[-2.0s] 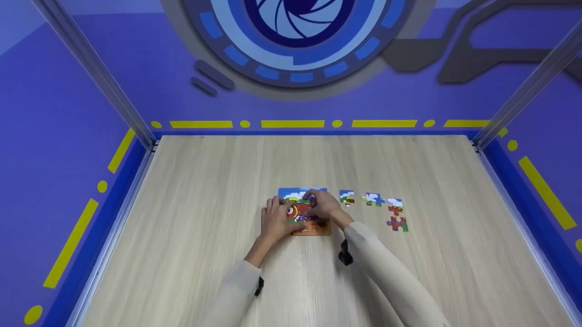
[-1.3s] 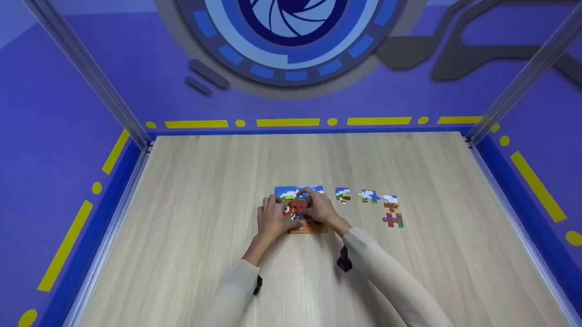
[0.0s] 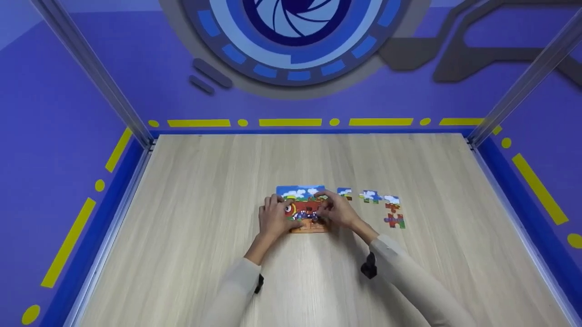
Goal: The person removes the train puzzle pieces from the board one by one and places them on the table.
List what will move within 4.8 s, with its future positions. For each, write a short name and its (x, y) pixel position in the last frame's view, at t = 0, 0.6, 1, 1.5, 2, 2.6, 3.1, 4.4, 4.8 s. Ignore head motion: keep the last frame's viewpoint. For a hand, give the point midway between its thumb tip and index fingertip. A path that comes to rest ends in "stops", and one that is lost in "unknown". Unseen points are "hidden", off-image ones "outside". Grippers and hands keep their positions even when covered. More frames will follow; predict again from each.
red train body puzzle piece with blue wheels: (312, 210) (330, 212) (350, 214) (363, 219) (372, 215) stops
left hand: (302, 215) (302, 215) (302, 215) (302, 215) (302, 215) (302, 215) (302, 216) (289, 215) (289, 215)
right hand: (320, 207) (338, 209) (356, 212) (370, 217) (377, 214) (377, 214) (376, 215) (301, 210) (296, 212)

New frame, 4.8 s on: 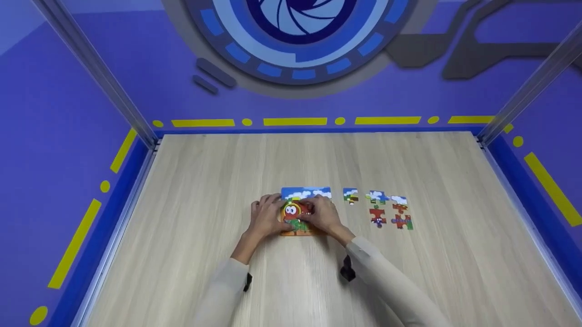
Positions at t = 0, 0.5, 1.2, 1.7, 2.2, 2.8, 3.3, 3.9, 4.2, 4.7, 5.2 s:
train face puzzle piece: (292, 211) (292, 210) (291, 210) (293, 211) (307, 211) (332, 211) (346, 211) (351, 211) stops
right hand: (302, 212) (301, 212) (303, 211) (303, 209) (318, 211) (343, 213) (356, 213) (359, 213) (361, 213) (361, 213) (353, 218)

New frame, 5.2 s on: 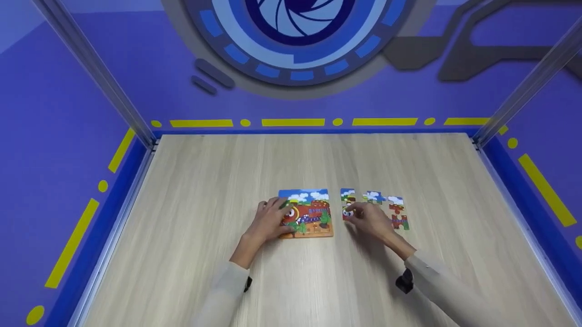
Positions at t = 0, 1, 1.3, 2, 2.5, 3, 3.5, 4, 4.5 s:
corner puzzle piece with sand, rock and cactus: (324, 227) (324, 227) (323, 227) (323, 225) (322, 222) (322, 224) (322, 222) (334, 221) (358, 215)
right hand: (350, 218) (325, 219) (323, 221) (324, 222) (325, 222) (323, 219) (324, 220) (339, 218) (363, 215)

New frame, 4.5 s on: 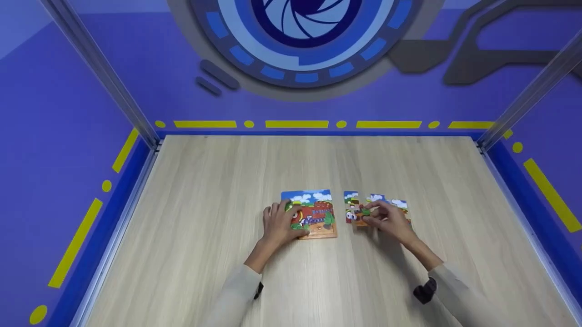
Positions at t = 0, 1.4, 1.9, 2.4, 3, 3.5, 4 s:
corner puzzle piece with sand, rock and cactus: (362, 218) (416, 244) (410, 245) stops
right hand: (367, 218) (420, 245) (414, 247) (413, 248) (392, 235) (358, 231) (324, 223)

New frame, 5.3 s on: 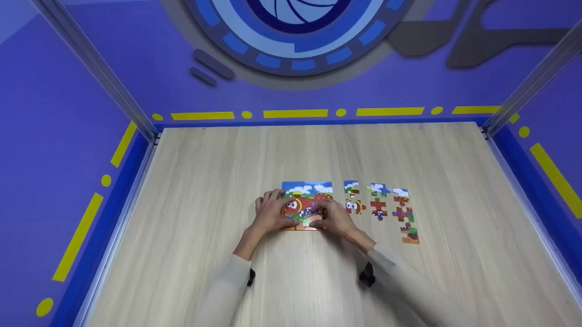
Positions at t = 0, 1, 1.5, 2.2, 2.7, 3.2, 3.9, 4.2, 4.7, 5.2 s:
edge puzzle piece with green cactus and orange sand: (308, 222) (313, 220) (337, 221) (358, 223) (370, 225) (385, 224) (385, 230) stops
right hand: (314, 220) (322, 218) (345, 222) (364, 223) (377, 226) (391, 223) (390, 231) (388, 229) stops

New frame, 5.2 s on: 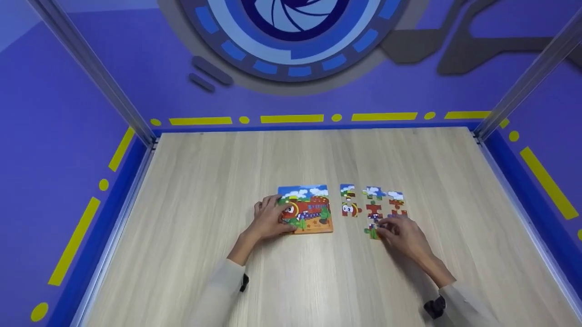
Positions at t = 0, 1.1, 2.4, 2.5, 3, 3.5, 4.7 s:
corner puzzle piece with cactus and red train front: (290, 224) (290, 224) (292, 224) (291, 223) (300, 222) (328, 221) (352, 228)
right hand: (380, 231) (302, 222) (300, 224) (299, 225) (308, 223) (333, 223) (358, 231)

